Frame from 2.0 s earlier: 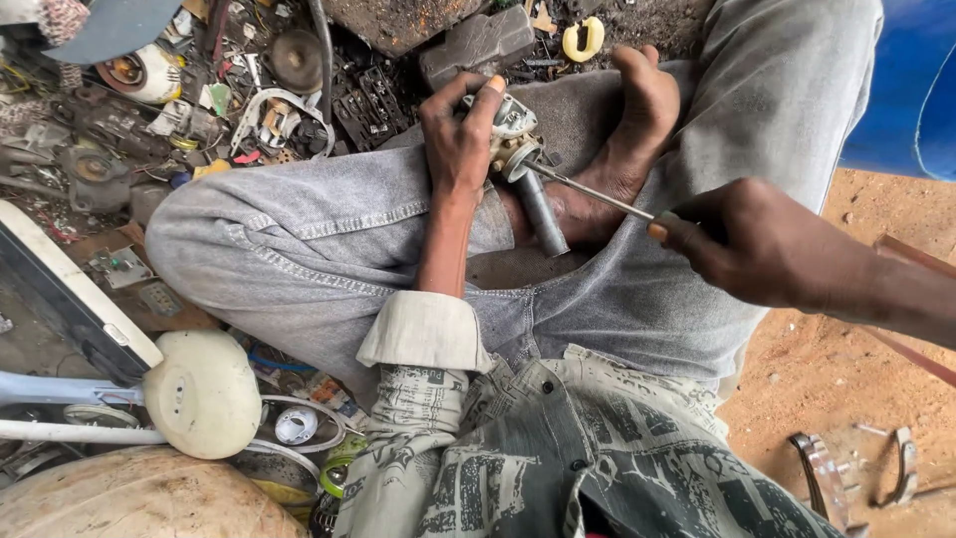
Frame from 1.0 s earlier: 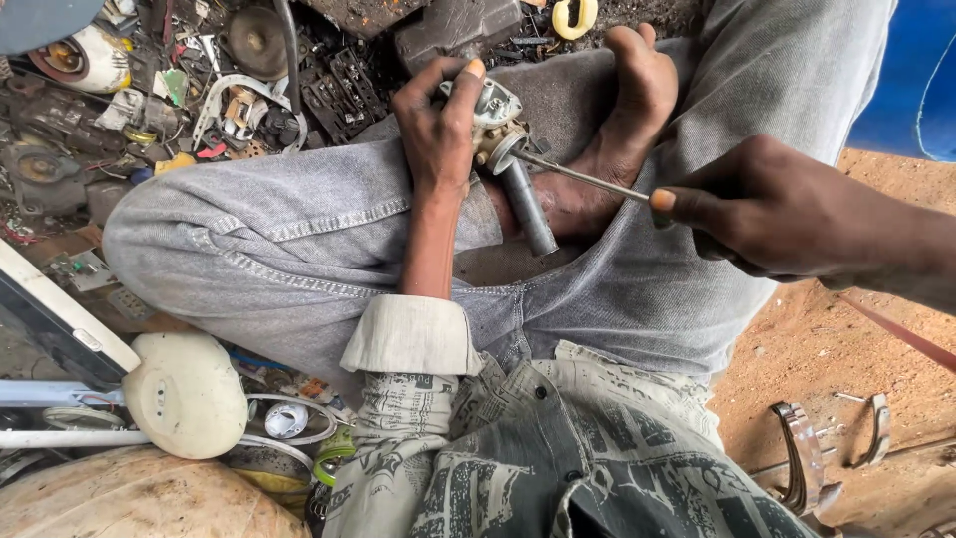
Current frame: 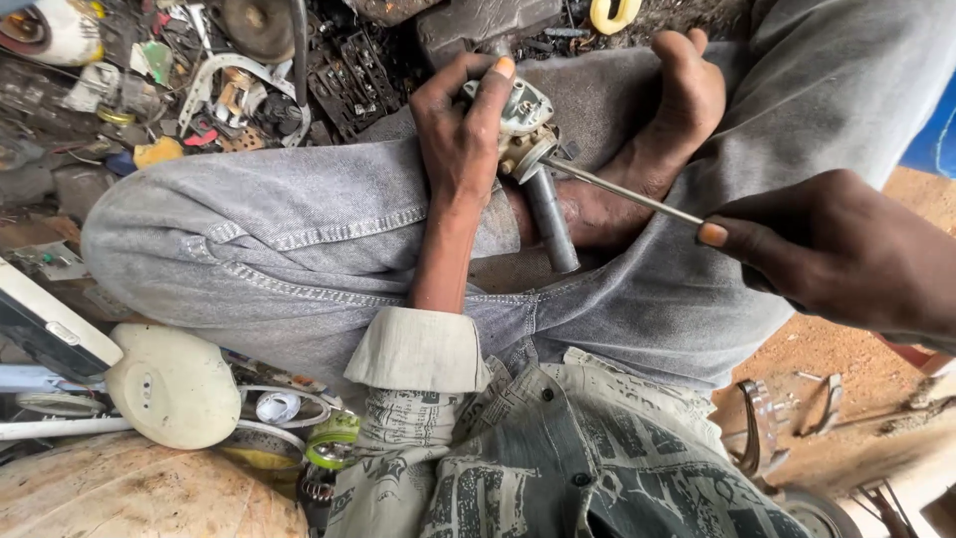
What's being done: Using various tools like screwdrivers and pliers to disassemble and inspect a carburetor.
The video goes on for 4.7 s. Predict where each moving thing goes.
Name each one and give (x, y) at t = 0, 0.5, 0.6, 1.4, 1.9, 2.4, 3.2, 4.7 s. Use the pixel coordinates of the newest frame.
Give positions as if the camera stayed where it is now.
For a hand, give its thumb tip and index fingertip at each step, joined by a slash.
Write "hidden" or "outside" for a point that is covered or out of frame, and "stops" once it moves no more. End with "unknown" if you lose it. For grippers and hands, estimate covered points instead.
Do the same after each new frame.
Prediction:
metal carburetor: (523, 129) (533, 134) (531, 118) (508, 128) (524, 118) (512, 124) (493, 125) (485, 107)
long screwdriver with solid green handle: (687, 218) (701, 221) (703, 200) (677, 240) (673, 230) (656, 243) (638, 244) (595, 268)
left hand: (503, 69)/(515, 82) (511, 73)/(520, 88) (511, 67)/(519, 79) (488, 65)/(499, 81) (497, 56)/(508, 68) (486, 60)/(502, 73) (466, 63)/(479, 69) (468, 48)/(471, 54)
right hand: (709, 244)/(729, 261) (727, 277)/(732, 217) (729, 274)/(729, 207) (706, 269)/(730, 292) (686, 295)/(698, 226) (672, 261)/(676, 275) (651, 282)/(654, 234) (604, 290)/(606, 288)

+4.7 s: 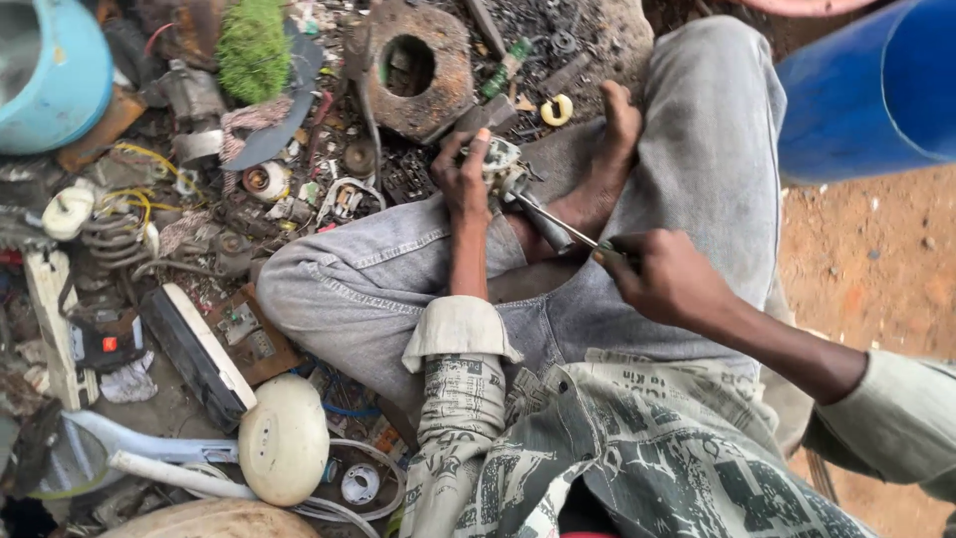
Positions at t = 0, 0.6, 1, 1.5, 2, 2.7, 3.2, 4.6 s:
metal carburetor: (502, 169) (502, 170) (501, 167) (507, 165) (503, 164) (508, 152) (470, 151) (419, 160)
long screwdriver with solid green handle: (592, 244) (591, 244) (590, 249) (582, 235) (599, 226) (600, 208) (645, 178) (531, 266)
left hand: (481, 135)/(486, 140) (483, 132)/(489, 139) (482, 132)/(489, 139) (486, 129)/(493, 140) (483, 131)/(490, 139) (486, 118)/(493, 129) (422, 136)/(445, 123) (390, 175)/(379, 158)
right hand: (601, 255)/(611, 262) (601, 254)/(580, 238) (611, 243)/(585, 244) (601, 258)/(582, 234) (620, 234)/(607, 227) (625, 230)/(609, 197) (645, 231)/(650, 191) (543, 299)/(528, 256)

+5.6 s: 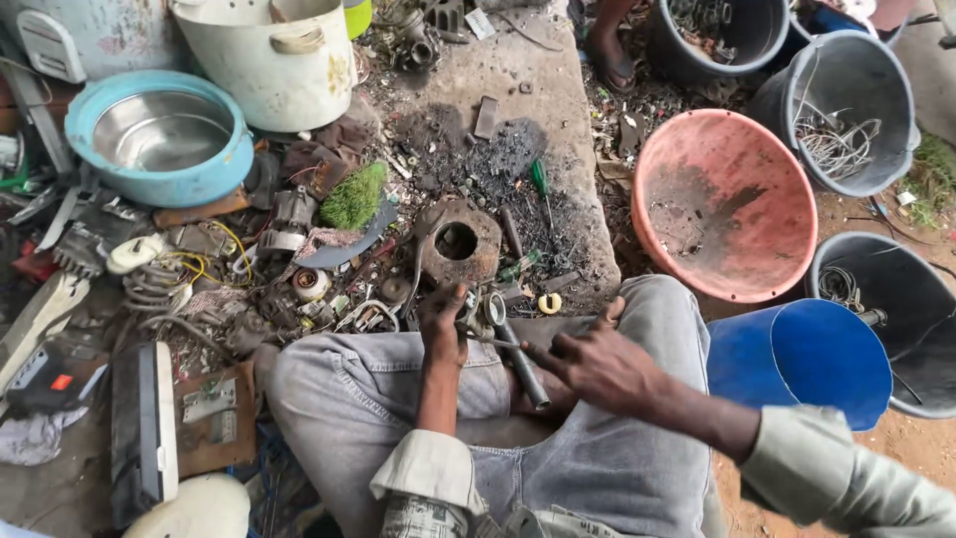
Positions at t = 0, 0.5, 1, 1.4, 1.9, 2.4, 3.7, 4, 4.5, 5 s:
metal carburetor: (481, 309) (454, 303) (471, 306) (475, 302) (483, 310) (439, 295) (428, 288) (423, 300) (420, 306) (416, 280)
long screwdriver with solid green handle: (523, 348) (550, 343) (555, 351) (533, 338) (537, 323) (558, 325) (537, 361) (531, 361) (549, 326) (507, 313)
left hand: (461, 289)/(466, 288) (417, 286)/(433, 279) (423, 286)/(450, 284) (443, 283)/(458, 277) (456, 292)/(465, 287) (397, 289)/(412, 275) (387, 293)/(426, 262) (395, 291)/(439, 265) (394, 285)/(431, 265) (382, 286)/(410, 259)
right hand: (563, 369)/(528, 341) (570, 364)/(543, 339) (582, 364)/(558, 348) (554, 349)/(536, 336) (562, 333)/(551, 326) (581, 351)/(565, 314) (556, 386)/(547, 348) (540, 389)/(538, 358) (544, 355)/(545, 336) (558, 230)/(557, 225)

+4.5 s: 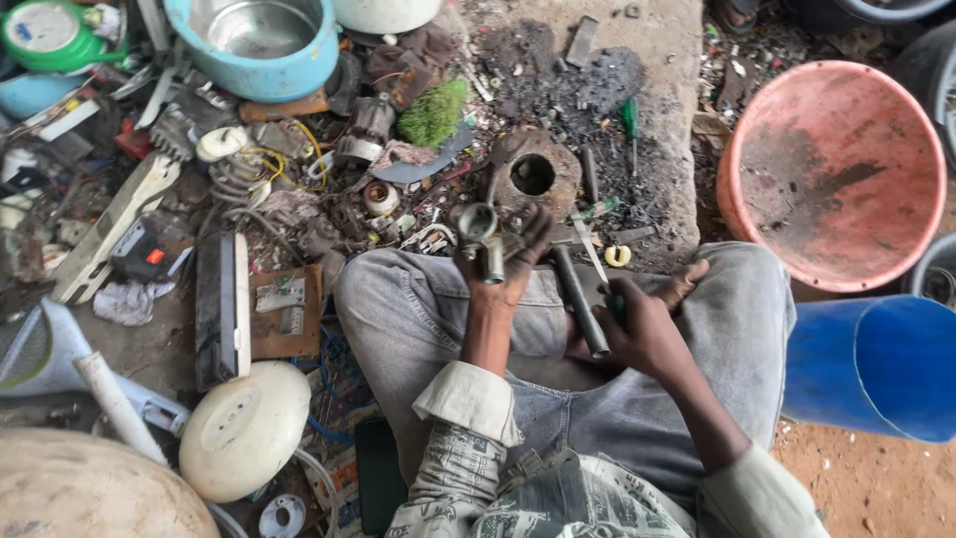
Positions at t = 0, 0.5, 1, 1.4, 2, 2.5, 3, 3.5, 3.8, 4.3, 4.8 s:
metal carburetor: (482, 239) (479, 213) (498, 222) (506, 223) (485, 236) (488, 234) (499, 233) (504, 228) (509, 231) (519, 235) (520, 235)
long screwdriver with solid green handle: (606, 284) (561, 264) stops
screwdriver with translucent green handle: (592, 214) (592, 214) (592, 214) (592, 214) (648, 183) (625, 259) (554, 307) (557, 296) (559, 301) (560, 306) (568, 303)
left hand: (459, 213)/(503, 198) (445, 213)/(475, 191) (469, 215)/(487, 198) (474, 205)/(489, 191) (444, 219)/(474, 215) (456, 220)/(476, 213) (466, 224)/(481, 220) (473, 223)/(477, 215) (480, 229)/(482, 217) (486, 226)/(492, 214) (488, 230)/(494, 217)
right hand: (598, 311)/(601, 293) (626, 191)/(625, 185) (639, 135)/(646, 130) (618, 157)/(618, 147) (672, 217)/(676, 204) (639, 286)/(624, 265) (561, 321)/(564, 301) (561, 312)/(562, 279) (565, 314)/(567, 286) (553, 312)/(562, 287) (578, 298)/(572, 305)

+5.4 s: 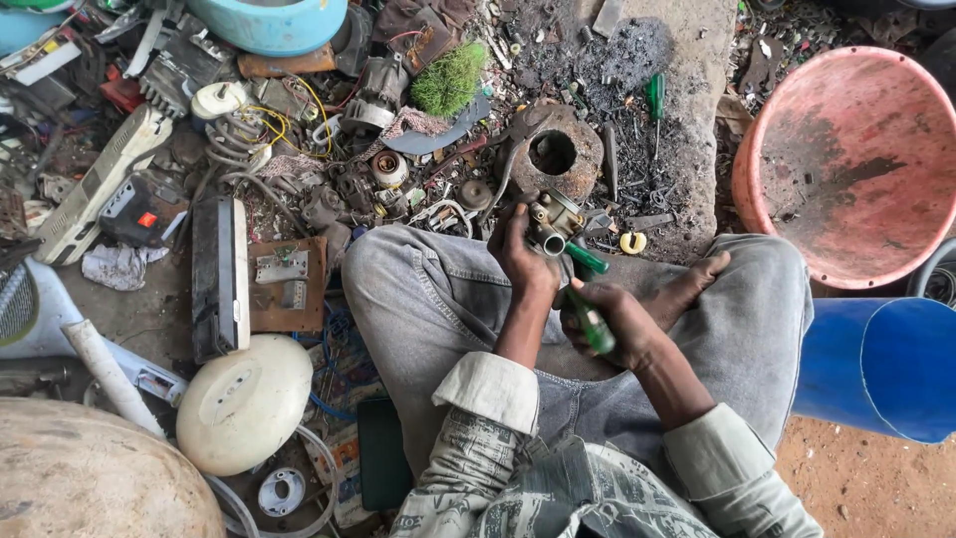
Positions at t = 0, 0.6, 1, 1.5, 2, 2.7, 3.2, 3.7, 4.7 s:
metal carburetor: (553, 223) (524, 220) (528, 219) (529, 223) (542, 224) (547, 226) (544, 223) (566, 235) (508, 217)
screwdriver with translucent green handle: (578, 303) (600, 294) (593, 287) (594, 291) (601, 289) (595, 294) (619, 297) (636, 296) (637, 224)
left hand: (519, 211)/(524, 199) (480, 211)/(494, 197) (483, 217)/(496, 201) (488, 222)/(498, 204) (504, 226)/(510, 203) (507, 227)/(515, 202) (511, 224)/(518, 203) (546, 235)/(541, 198) (458, 210)/(455, 187)
right hand: (583, 285)/(571, 301) (614, 320)/(623, 303) (611, 297)/(613, 291) (616, 296)/(621, 301) (616, 302)/(618, 292) (602, 307)/(610, 292) (630, 315)/(633, 289) (652, 310)/(644, 278) (534, 233)/(546, 198)

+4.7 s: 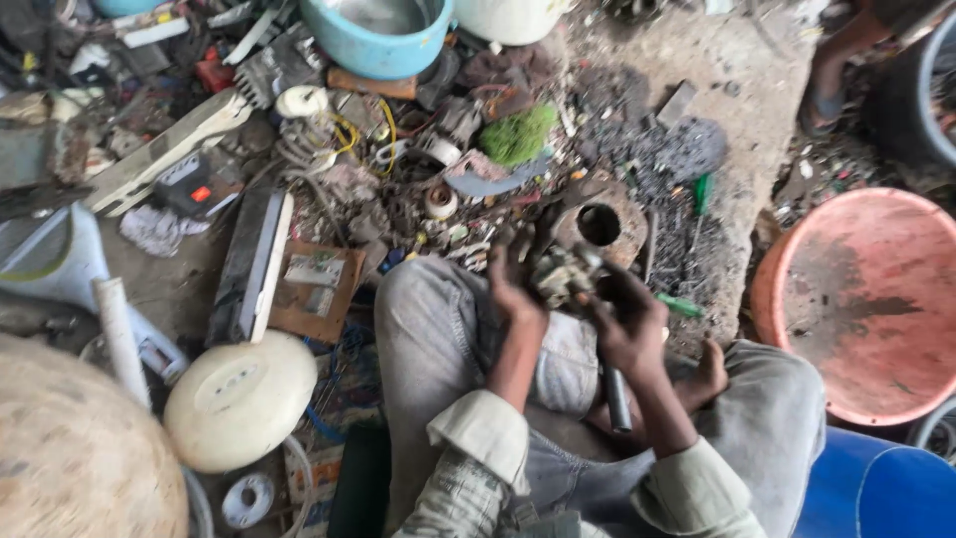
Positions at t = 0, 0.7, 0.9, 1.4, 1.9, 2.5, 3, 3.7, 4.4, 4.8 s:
metal carburetor: (565, 275) (513, 259) (509, 263) (548, 261) (572, 277) (572, 280) (582, 287) (574, 281) (563, 270) (563, 269)
large metal pliers: (559, 212) (566, 240) (584, 219) (621, 354) (601, 382) (605, 392) (624, 413) (617, 385) (648, 393) (657, 392)
left hand: (520, 257)/(521, 234) (475, 255)/(496, 232) (470, 252)/(493, 233) (514, 247)/(521, 238) (544, 265)/(563, 244) (558, 274)/(577, 253) (570, 284)/(591, 267) (575, 268)/(583, 258) (554, 246)/(559, 237) (534, 242)/(544, 235)
right hand: (586, 297)/(604, 267) (546, 238)/(541, 253) (575, 223)/(570, 236) (679, 415)/(645, 396) (679, 485)/(638, 450) (674, 517)/(634, 457) (693, 519)/(651, 460) (619, 459)/(615, 404) (635, 457)/(624, 433) (631, 451)/(640, 451)

